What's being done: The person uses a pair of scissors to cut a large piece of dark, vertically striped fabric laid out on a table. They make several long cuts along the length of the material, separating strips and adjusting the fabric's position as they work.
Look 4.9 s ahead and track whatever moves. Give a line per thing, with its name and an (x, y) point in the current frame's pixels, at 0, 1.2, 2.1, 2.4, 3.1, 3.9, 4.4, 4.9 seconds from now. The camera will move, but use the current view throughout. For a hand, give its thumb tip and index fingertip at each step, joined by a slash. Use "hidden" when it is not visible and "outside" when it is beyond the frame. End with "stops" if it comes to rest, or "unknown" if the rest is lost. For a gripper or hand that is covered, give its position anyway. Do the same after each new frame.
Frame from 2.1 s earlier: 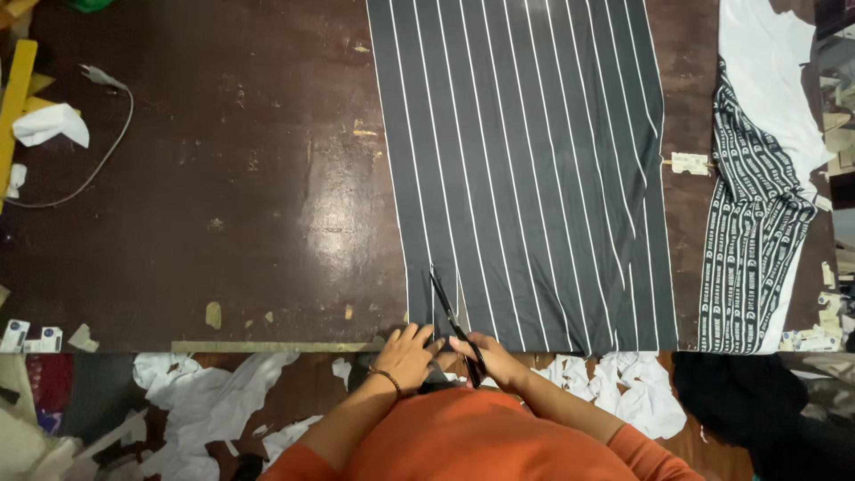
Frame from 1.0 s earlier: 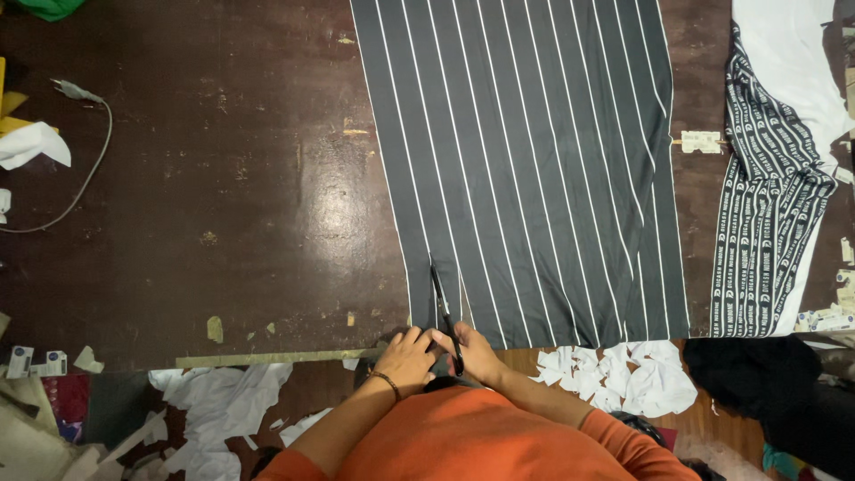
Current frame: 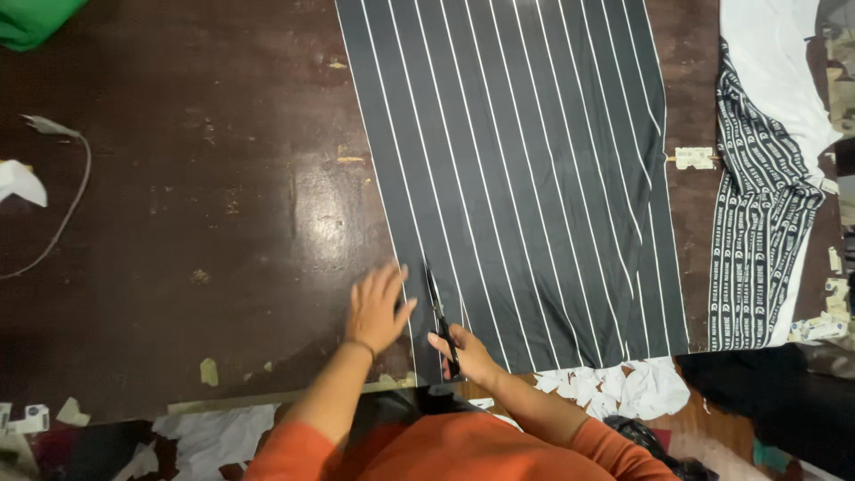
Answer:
black scissors: (440, 321) (431, 274) (427, 253) (423, 237) (417, 210) (410, 182) (407, 170) (407, 160)
left hand: (416, 298)/(407, 267) (413, 279)/(403, 238) (415, 282)/(405, 241) (414, 280)/(404, 239) (412, 277)/(401, 235) (413, 275)/(401, 232) (413, 274)/(401, 232) (389, 163)/(380, 131)
right hand: (429, 336)/(451, 346) (419, 292)/(438, 305) (412, 268)/(427, 283) (407, 252)/(421, 268) (404, 224)/(421, 239) (397, 195)/(414, 211) (394, 182)/(411, 200) (392, 174)/(403, 194)

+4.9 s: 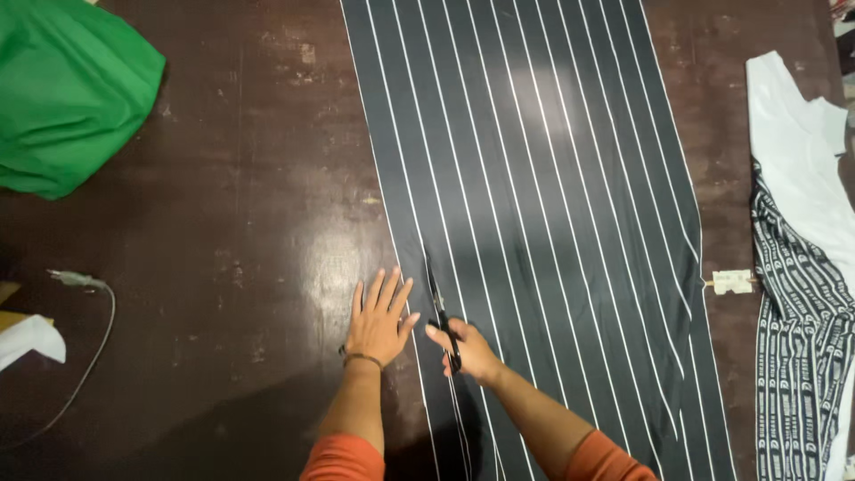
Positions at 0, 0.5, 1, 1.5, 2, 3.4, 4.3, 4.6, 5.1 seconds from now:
black scissors: (440, 310) (437, 295) (433, 280) (429, 263) (426, 244) (434, 230) outside (571, 458) (528, 460)
large dark fabric with white stripes: (537, 238) (537, 238) (537, 238) (537, 238) (537, 238) (537, 238) (550, 295) (554, 309) (542, 308)
left hand: (421, 315)/(412, 280) (422, 316)/(409, 283) (421, 316)/(408, 283) (420, 315)/(408, 282) (420, 314)/(408, 281) (421, 315)/(412, 280) outside (449, 427)/(447, 396) (437, 454)/(440, 414)
right hand: (425, 329)/(435, 344) (422, 315)/(434, 330) (418, 300)/(431, 316) (416, 284)/(427, 299) (410, 258)/(420, 275) (419, 249)/(435, 265) outside outside outside/(539, 477)

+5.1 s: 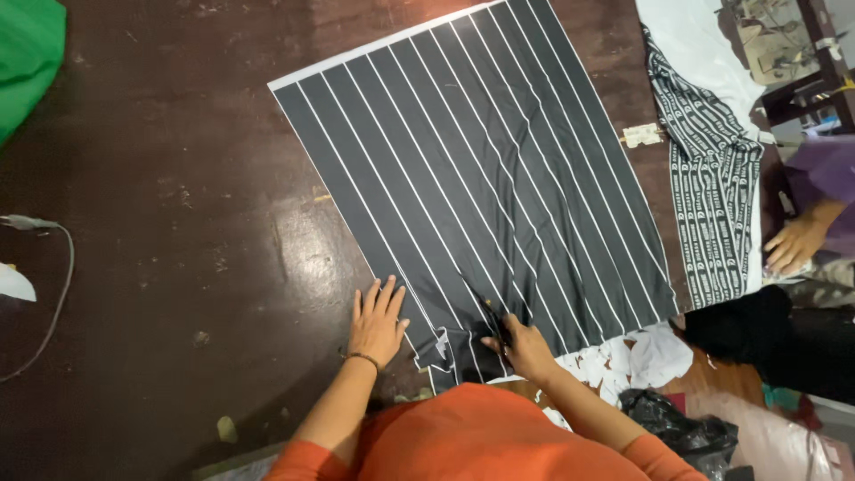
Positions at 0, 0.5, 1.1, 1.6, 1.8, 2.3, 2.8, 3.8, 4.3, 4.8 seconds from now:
black scissors: (492, 318) (442, 323) (420, 301) (420, 304) (420, 300) (415, 289) (411, 283) (392, 247) (388, 238) (380, 224)
left hand: (407, 322)/(403, 290) (410, 338)/(407, 307) (404, 309)/(395, 284) (395, 285)/(374, 245) (395, 284)/(374, 246) (396, 285)/(375, 246) (395, 284)/(374, 246) (391, 286)/(370, 244) (389, 279)/(370, 244) (389, 278)/(370, 245)
right hand: (487, 341)/(504, 330) (435, 342)/(453, 351) (410, 317)/(426, 328) (410, 322)/(430, 333) (413, 325)/(433, 336) (404, 310)/(424, 322) (402, 303)/(421, 315) (379, 263)/(398, 277) (379, 254)/(395, 266) (368, 241)/(385, 255)

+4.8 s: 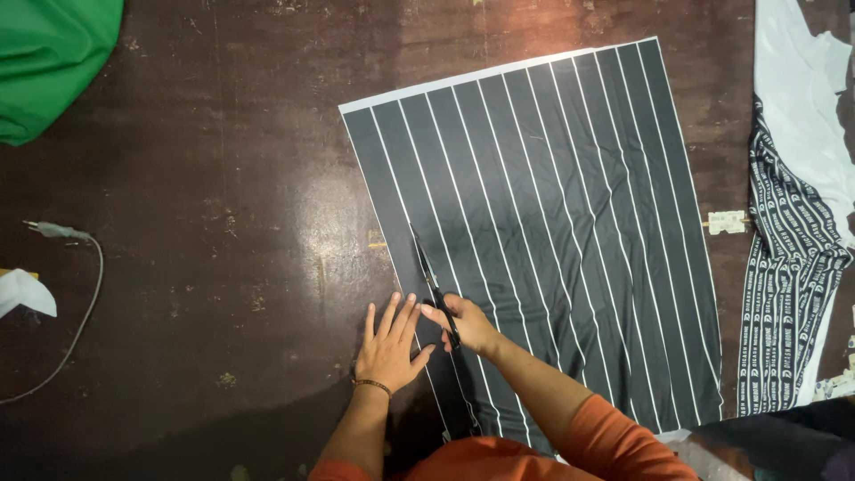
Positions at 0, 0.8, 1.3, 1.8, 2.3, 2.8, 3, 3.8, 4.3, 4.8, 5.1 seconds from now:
black scissors: (436, 290) (428, 265) (424, 252) (418, 238) (412, 221) (407, 207) (404, 202) (397, 174) (390, 158) (389, 126) (461, 311)
long dark fabric strip with white back: hidden hidden hidden hidden hidden hidden hidden hidden (386, 229) (393, 248) (417, 308)
left hand: (434, 347)/(420, 306) (434, 346)/(418, 303) (434, 344)/(419, 303) (432, 343)/(417, 303) (433, 344)/(417, 304) (432, 343)/(417, 304) (433, 343)/(416, 303) (432, 344)/(417, 304) (431, 344)/(416, 305) (432, 343)/(418, 311) (445, 357)/(441, 354)
right hand: (421, 310)/(436, 323) (414, 280)/(428, 293) (410, 267)/(425, 282) (405, 250)/(414, 261) (397, 231)/(409, 241) (390, 220)/(406, 235) (389, 215)/(401, 228) (381, 186)/(394, 199) (373, 167)/(388, 180) (377, 157)/(407, 165) (456, 366)/(473, 338)

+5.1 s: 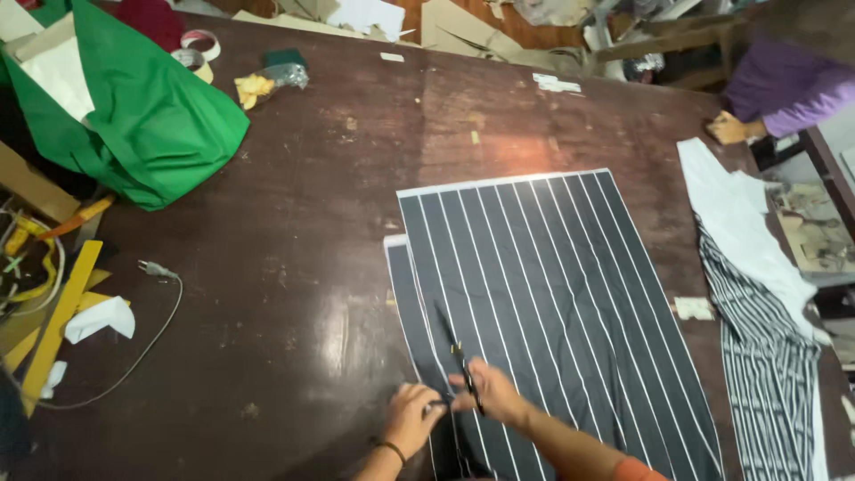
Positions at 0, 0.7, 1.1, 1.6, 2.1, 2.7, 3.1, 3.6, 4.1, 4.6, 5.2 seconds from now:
black scissors: (458, 357) (756, 377) (680, 428) outside outside outside (613, 389) (577, 297) (548, 194) (549, 151) (549, 142)
large dark fabric with white stripes: (548, 321) (548, 321) (548, 321) (548, 321) (548, 321) (535, 326) (532, 337) (526, 312) (496, 264) (494, 236) (503, 223)
long dark fabric strip with white back: (421, 361) (533, 429) (416, 444) (299, 373) (199, 311) (251, 315) stops
left hand: (443, 406)/(440, 404) outside outside unknown
right hand: (452, 407)/(468, 383) (681, 387)/(703, 390) (636, 469)/(652, 462) outside outside outside (621, 423)/(636, 409) (583, 323)/(597, 308) (555, 219)/(565, 204) (554, 173)/(566, 162) (552, 163)/(565, 154)

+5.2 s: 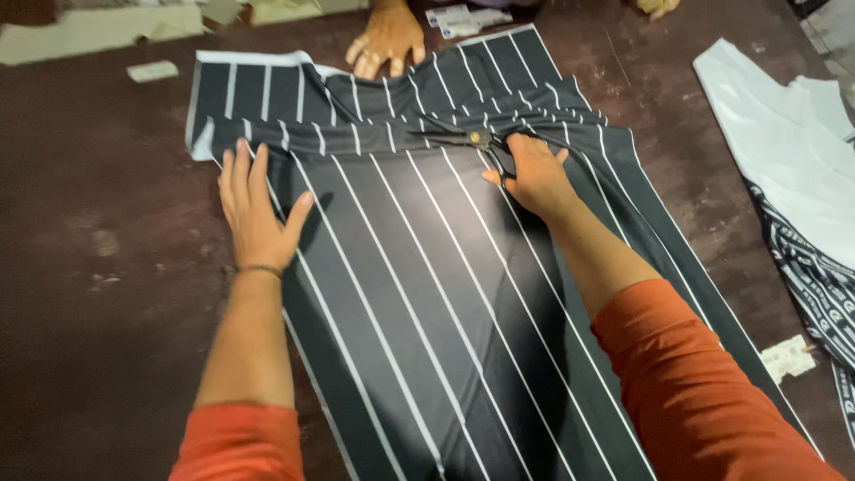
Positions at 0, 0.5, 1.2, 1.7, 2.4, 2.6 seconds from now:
black scissors: (477, 139) (546, 301) outside outside outside outside
large dark fabric with white stripes: (448, 267) (512, 339) (576, 459) outside outside outside
left hand: (313, 197)/(266, 153) outside outside outside outside outside
right hand: (491, 176)/(510, 151) (541, 357)/(567, 331) outside outside outside outside

